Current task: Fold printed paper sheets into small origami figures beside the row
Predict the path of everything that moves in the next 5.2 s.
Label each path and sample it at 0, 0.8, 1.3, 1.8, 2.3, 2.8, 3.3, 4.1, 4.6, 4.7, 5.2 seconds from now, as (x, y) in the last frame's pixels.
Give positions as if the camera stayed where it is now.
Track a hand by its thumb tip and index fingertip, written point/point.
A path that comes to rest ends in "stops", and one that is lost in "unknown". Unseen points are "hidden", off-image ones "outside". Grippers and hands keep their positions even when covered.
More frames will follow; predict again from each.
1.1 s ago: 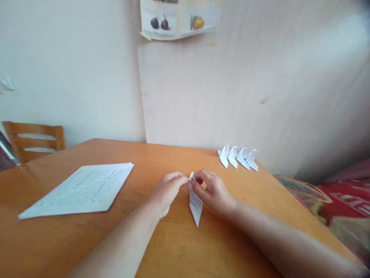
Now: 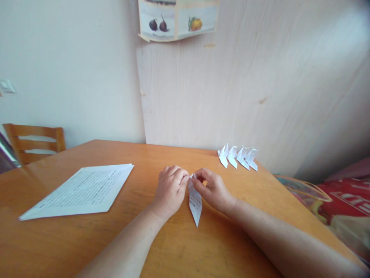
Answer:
printed paper origami crane: (195, 201) (195, 200) (196, 199) (196, 197) (197, 195) (196, 192) (204, 166) (213, 153) stops
left hand: (188, 177)/(188, 181) (187, 184)/(189, 179) (193, 191)/(195, 185) (190, 194)/(192, 187) (188, 191)/(190, 186) stops
right hand: (194, 180)/(195, 182) (196, 181)/(196, 181) (199, 190)/(199, 185) (215, 186)/(209, 182) (204, 213)/(198, 216) (194, 228)/(195, 223) (200, 183)/(203, 184) (210, 164)/(212, 165) stops

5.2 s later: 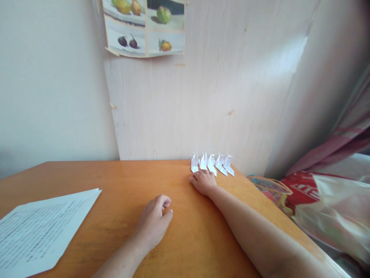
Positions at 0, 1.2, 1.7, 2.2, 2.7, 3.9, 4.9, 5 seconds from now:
printed paper origami crane: (195, 164) (195, 164) (195, 165) (195, 164) (192, 165) (194, 165) (173, 181) (169, 184)
left hand: (168, 210)/(169, 205) (168, 210)/(169, 206) (168, 210)/(169, 205) (168, 210)/(169, 206) (168, 210)/(169, 205) (167, 210)/(170, 206) (160, 196)/(162, 195) (159, 195)/(161, 194)
right hand: (191, 178)/(194, 178) (192, 177)/(195, 179) (192, 177)/(195, 179) (192, 177)/(195, 179) (195, 176)/(197, 181) (193, 178)/(196, 181) (180, 193)/(180, 193) (180, 194)/(178, 195)

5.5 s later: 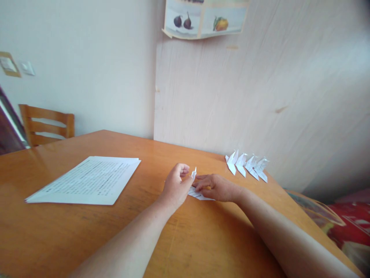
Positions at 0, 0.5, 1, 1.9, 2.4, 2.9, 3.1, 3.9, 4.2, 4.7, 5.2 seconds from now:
printed paper origami crane: (194, 188) (195, 191) (196, 191) (196, 191) (191, 197) (196, 195) (194, 195) (199, 183) (199, 182) (198, 184) (201, 179)
left hand: (192, 175)/(189, 171) (192, 175)/(194, 174) (193, 174)/(195, 174) (193, 174)/(195, 173) (192, 174)/(193, 170) (191, 173)/(192, 171) (189, 171)/(190, 171) (192, 185)/(196, 182) (189, 187)/(193, 186) (188, 193)/(193, 193) (206, 207)/(208, 201)
right hand: (204, 192)/(196, 197) (199, 176)/(199, 179) (196, 172)/(201, 179) (200, 173)/(199, 173) (196, 178)/(198, 179) (198, 177)/(200, 178) (198, 177)/(199, 178) (207, 176)/(203, 173) (209, 183)/(207, 186) (210, 192)/(209, 195) (206, 182)/(197, 180)

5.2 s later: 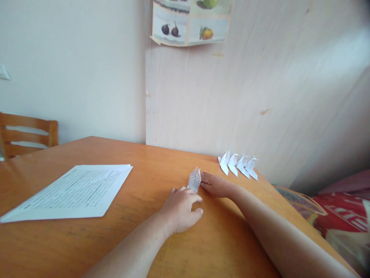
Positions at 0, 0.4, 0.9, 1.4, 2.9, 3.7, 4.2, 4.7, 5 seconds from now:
printed paper origami crane: (195, 181) (195, 181) (195, 181) (196, 182) (211, 163) (215, 159) stops
left hand: (201, 210)/(203, 204) (202, 211)/(203, 205) (202, 210)/(203, 203) (193, 197)/(195, 200) (183, 187)/(184, 191) stops
right hand: (200, 184)/(191, 183) (200, 184)/(191, 183) (202, 181)/(194, 182) (211, 173)/(207, 171) (206, 176)/(208, 175) (209, 172)/(211, 171) (210, 172)/(212, 171) (210, 172)/(212, 171) (209, 173)/(212, 174)

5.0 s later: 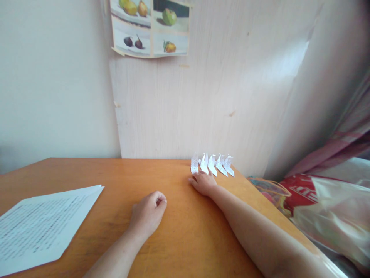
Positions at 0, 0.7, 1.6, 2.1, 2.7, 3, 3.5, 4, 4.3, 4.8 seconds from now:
printed paper origami crane: (195, 164) (168, 187) (168, 191) (168, 191) (168, 194) (167, 191) (185, 172) (193, 164) stops
left hand: (163, 200)/(164, 203) (166, 205)/(171, 196) (168, 207)/(173, 203) (168, 207)/(173, 203) (164, 203)/(169, 196) (157, 199)/(160, 191) (159, 200)/(161, 192) stops
right hand: (190, 179)/(194, 180) (172, 206)/(171, 209) (180, 186)/(173, 173) (180, 187)/(173, 173) (175, 194)/(175, 196) (167, 223)/(171, 221) (174, 195)/(184, 194) (185, 183)/(190, 178) stops

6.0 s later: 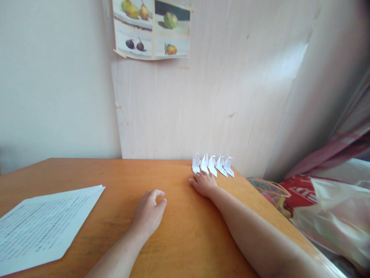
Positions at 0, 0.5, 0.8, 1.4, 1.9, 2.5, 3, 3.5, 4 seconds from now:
right hand: (190, 180)/(194, 179) (191, 178)/(195, 180) (191, 178)/(195, 179) (184, 183)/(188, 185) (188, 188)/(190, 190) (197, 204)/(198, 203) (195, 211)/(194, 205) (194, 211)/(194, 211) (191, 215)/(188, 206)

